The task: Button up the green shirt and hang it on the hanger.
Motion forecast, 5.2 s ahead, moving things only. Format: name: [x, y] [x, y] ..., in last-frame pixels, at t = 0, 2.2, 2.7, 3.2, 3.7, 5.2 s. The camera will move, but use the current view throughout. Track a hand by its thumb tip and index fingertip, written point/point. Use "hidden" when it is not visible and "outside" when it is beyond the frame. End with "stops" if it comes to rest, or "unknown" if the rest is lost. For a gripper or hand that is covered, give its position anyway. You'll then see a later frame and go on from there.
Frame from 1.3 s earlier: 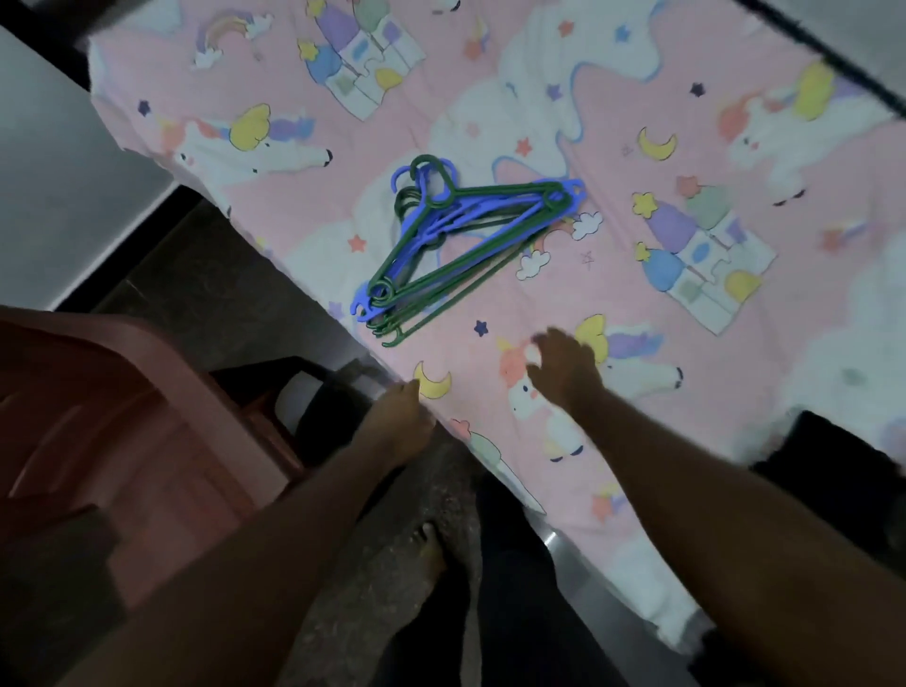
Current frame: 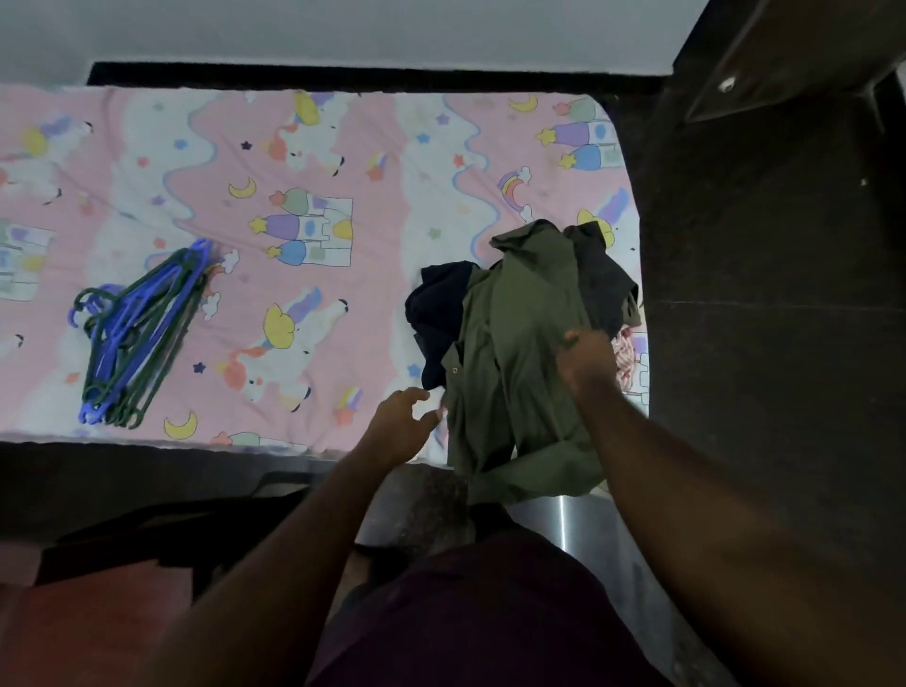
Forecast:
olive green button-up shirt: [527, 361] [365, 370] [274, 426] [280, 420] [269, 421] hidden
left hand: [436, 412]/[424, 398] [208, 319]/[259, 336] [210, 359]/[209, 321] [222, 390]/[167, 345] [125, 323]/[132, 353] unknown
right hand: [563, 352]/[563, 339] [288, 316]/[279, 330] [270, 299]/[286, 318] [152, 336]/[153, 335] [194, 323]/[257, 229] unknown

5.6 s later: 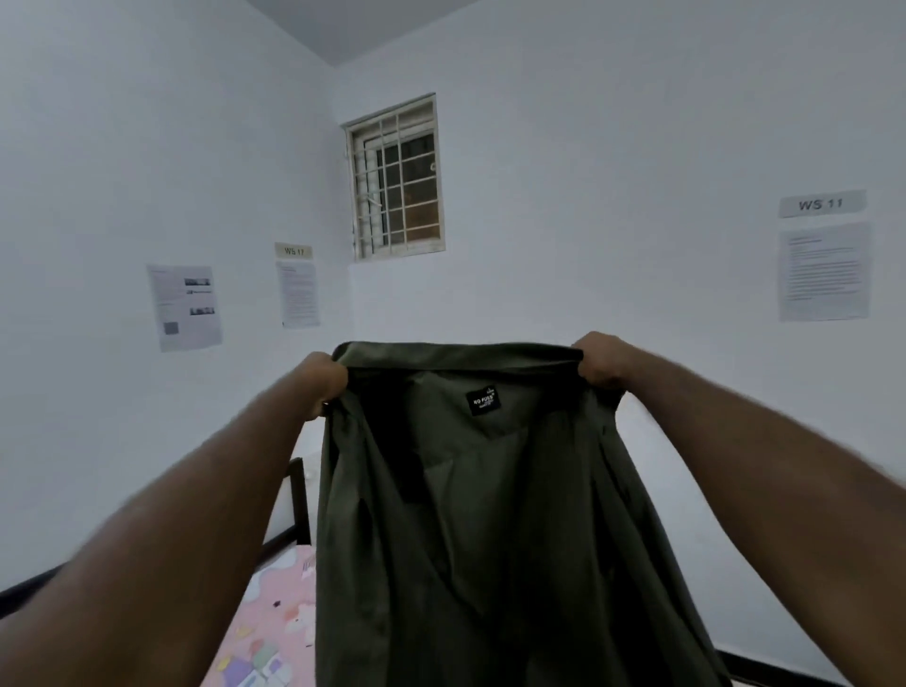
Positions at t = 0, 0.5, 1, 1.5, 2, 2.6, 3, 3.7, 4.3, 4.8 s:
olive green button-up shirt: [495, 524] [487, 638] outside outside outside outside outside outside outside outside
left hand: [334, 381]/[342, 385] outside/[369, 675] outside [231, 568]/[242, 554] [209, 685]/[219, 666] [259, 611]/[247, 620] [343, 686]/outside outside outside outside
right hand: [591, 370]/[583, 377] [645, 640]/[634, 635] outside [579, 531]/[565, 529] [563, 557]/[596, 568] [572, 561]/[593, 566] [571, 648]/[584, 649] outside outside outside

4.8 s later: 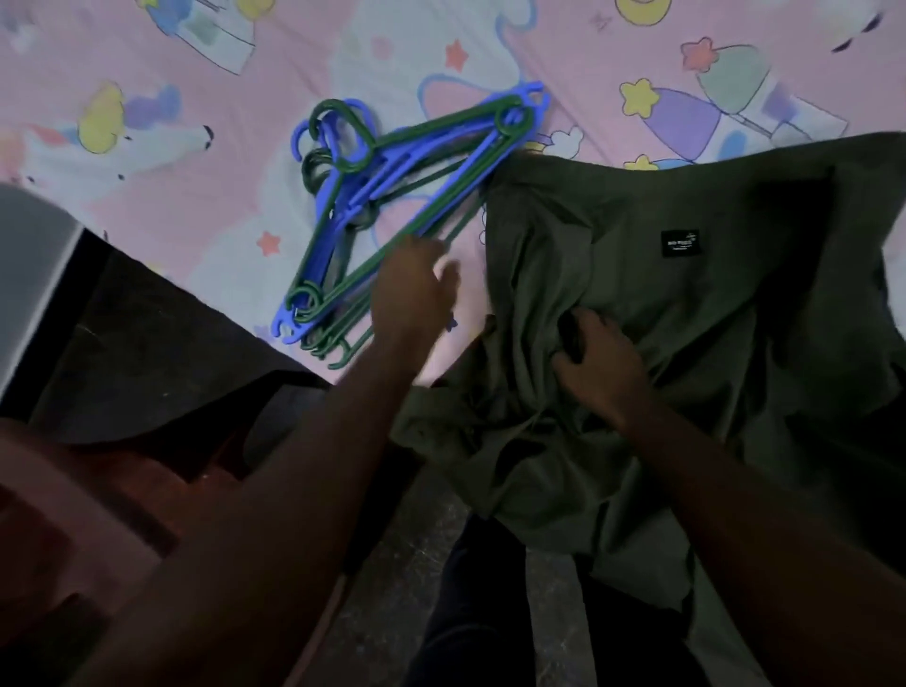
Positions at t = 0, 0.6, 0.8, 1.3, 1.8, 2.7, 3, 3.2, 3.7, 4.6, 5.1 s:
olive green button-up shirt: [665, 382] [651, 376] [687, 391] [695, 400] [786, 391] [713, 394] [695, 408] [679, 403] [692, 401] [710, 408] [713, 405]
green plastic hanger: [396, 195] [389, 167] [605, 165] [843, 175] [780, 186] [672, 250] stops
left hand: [456, 260]/[445, 252] [367, 223]/[373, 228] [550, 252]/[544, 247] [550, 218]/[502, 227] [660, 189]/[661, 207] [645, 350]/[639, 352] [635, 302]/[635, 277] [648, 282]/[654, 236] [674, 280]/[657, 287] [675, 307]/[683, 304] [683, 313]/[699, 308]
right hand: [551, 348]/[568, 312] [536, 336]/[557, 316] [607, 225]/[595, 232] [823, 226]/[830, 221] [731, 250]/[740, 246] [820, 156]/[839, 164] [692, 293]/[691, 312] [690, 298]/[714, 329] [673, 304]/[677, 309] [689, 320]/[697, 331] [705, 317]/[711, 322]

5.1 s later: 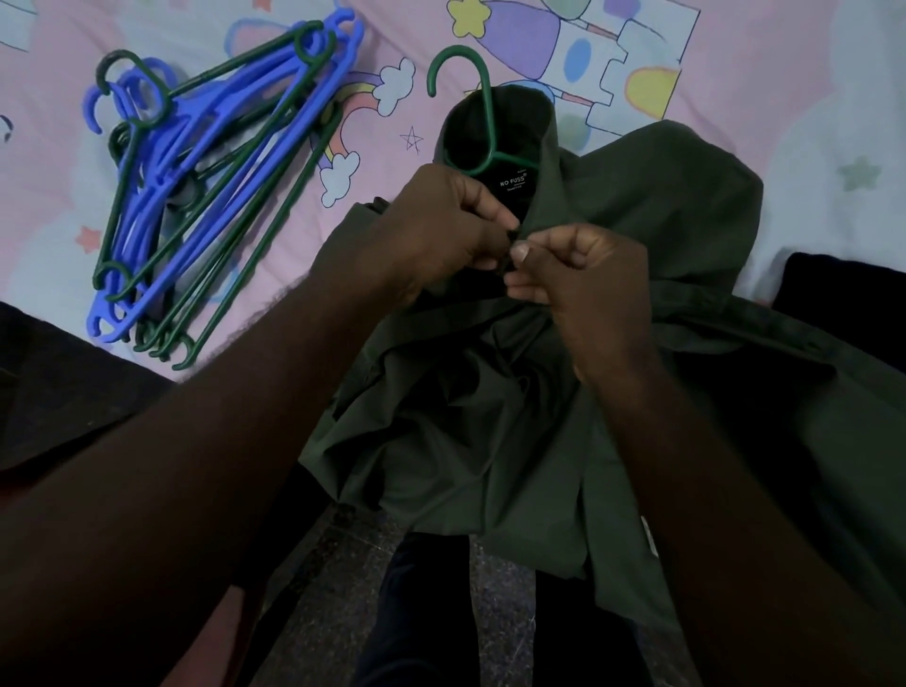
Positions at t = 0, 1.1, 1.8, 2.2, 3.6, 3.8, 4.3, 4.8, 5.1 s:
left hand: [499, 246]/[509, 236] [480, 304]/[482, 293] [511, 303]/[504, 298] [507, 318]/[497, 314] [504, 307]/[499, 307] [497, 324]/[495, 329] [512, 390]/[505, 384] [494, 398]/[496, 394] [496, 396]/[495, 391]
right hand: [521, 247]/[522, 251] [564, 262]/[566, 264] [539, 294]/[537, 300] [514, 316]/[520, 320] [520, 309]/[520, 312] [525, 336]/[531, 339] [547, 376]/[560, 393] [504, 398]/[507, 399] [505, 402]/[509, 401]

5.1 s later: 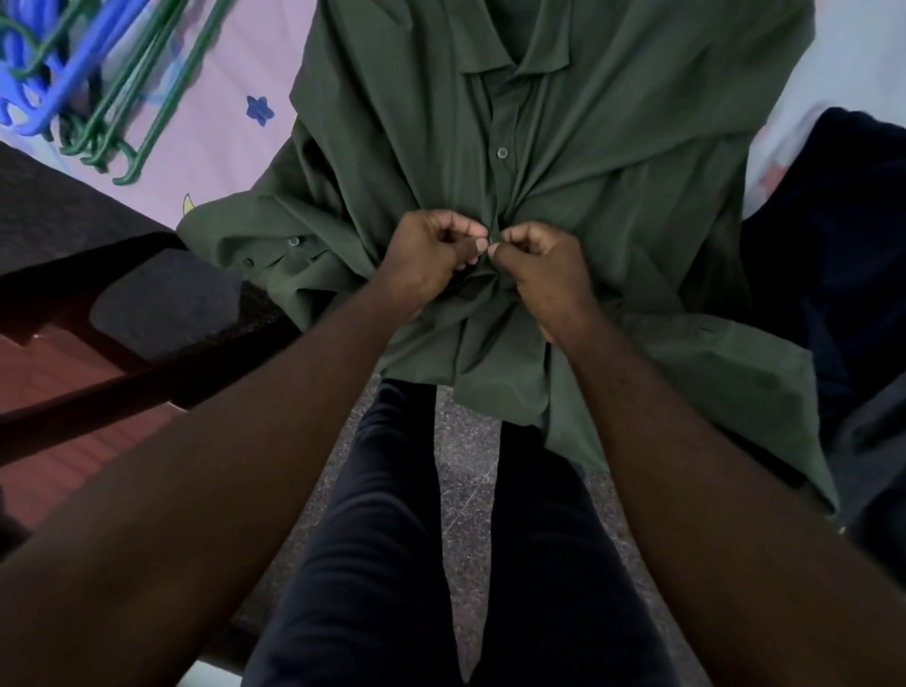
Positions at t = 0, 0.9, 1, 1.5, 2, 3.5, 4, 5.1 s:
olive green button-up shirt: [512, 198] [509, 203] [510, 203] [510, 198] [514, 201] [561, 416] [564, 401] [541, 453]
left hand: [481, 245]/[481, 238] [493, 228]/[487, 232] [492, 229]/[484, 231] [499, 227]/[489, 220] [486, 225]/[468, 220] [366, 340]/[393, 299] [547, 369]/[552, 365] [491, 415]/[493, 402]
right hand: [490, 251]/[494, 248] [489, 235]/[493, 253] [489, 235]/[496, 251] [506, 233]/[509, 232] [500, 250]/[514, 254] [641, 277]/[667, 353] [549, 342]/[542, 353] [568, 336]/[587, 341]

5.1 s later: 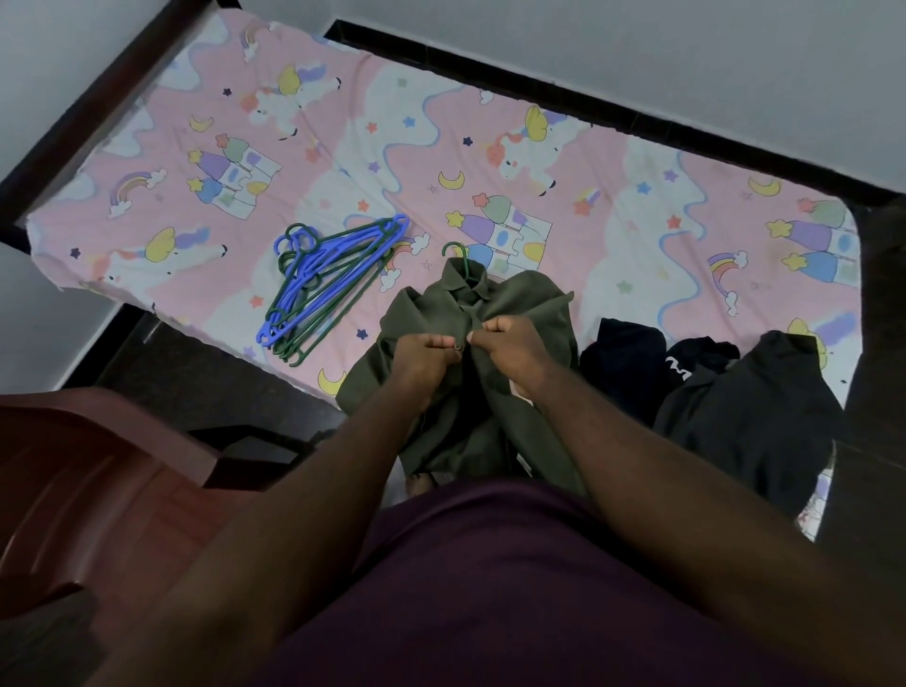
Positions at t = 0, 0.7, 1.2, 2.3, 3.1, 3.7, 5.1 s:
olive green button-up shirt: [470, 368] [470, 370] [469, 369] [464, 367] [454, 379] [442, 380] [492, 402]
left hand: [456, 353]/[456, 347] [458, 351]/[466, 352] [468, 350]/[475, 352] [463, 348]/[461, 344] [403, 368]/[400, 370] [442, 388]/[440, 380] [488, 393]/[491, 406]
right hand: [469, 336]/[477, 344] [477, 348]/[486, 365] [472, 348]/[481, 363] [461, 345]/[467, 346] [517, 384]/[523, 383] [462, 377]/[467, 392] [504, 392]/[505, 397]

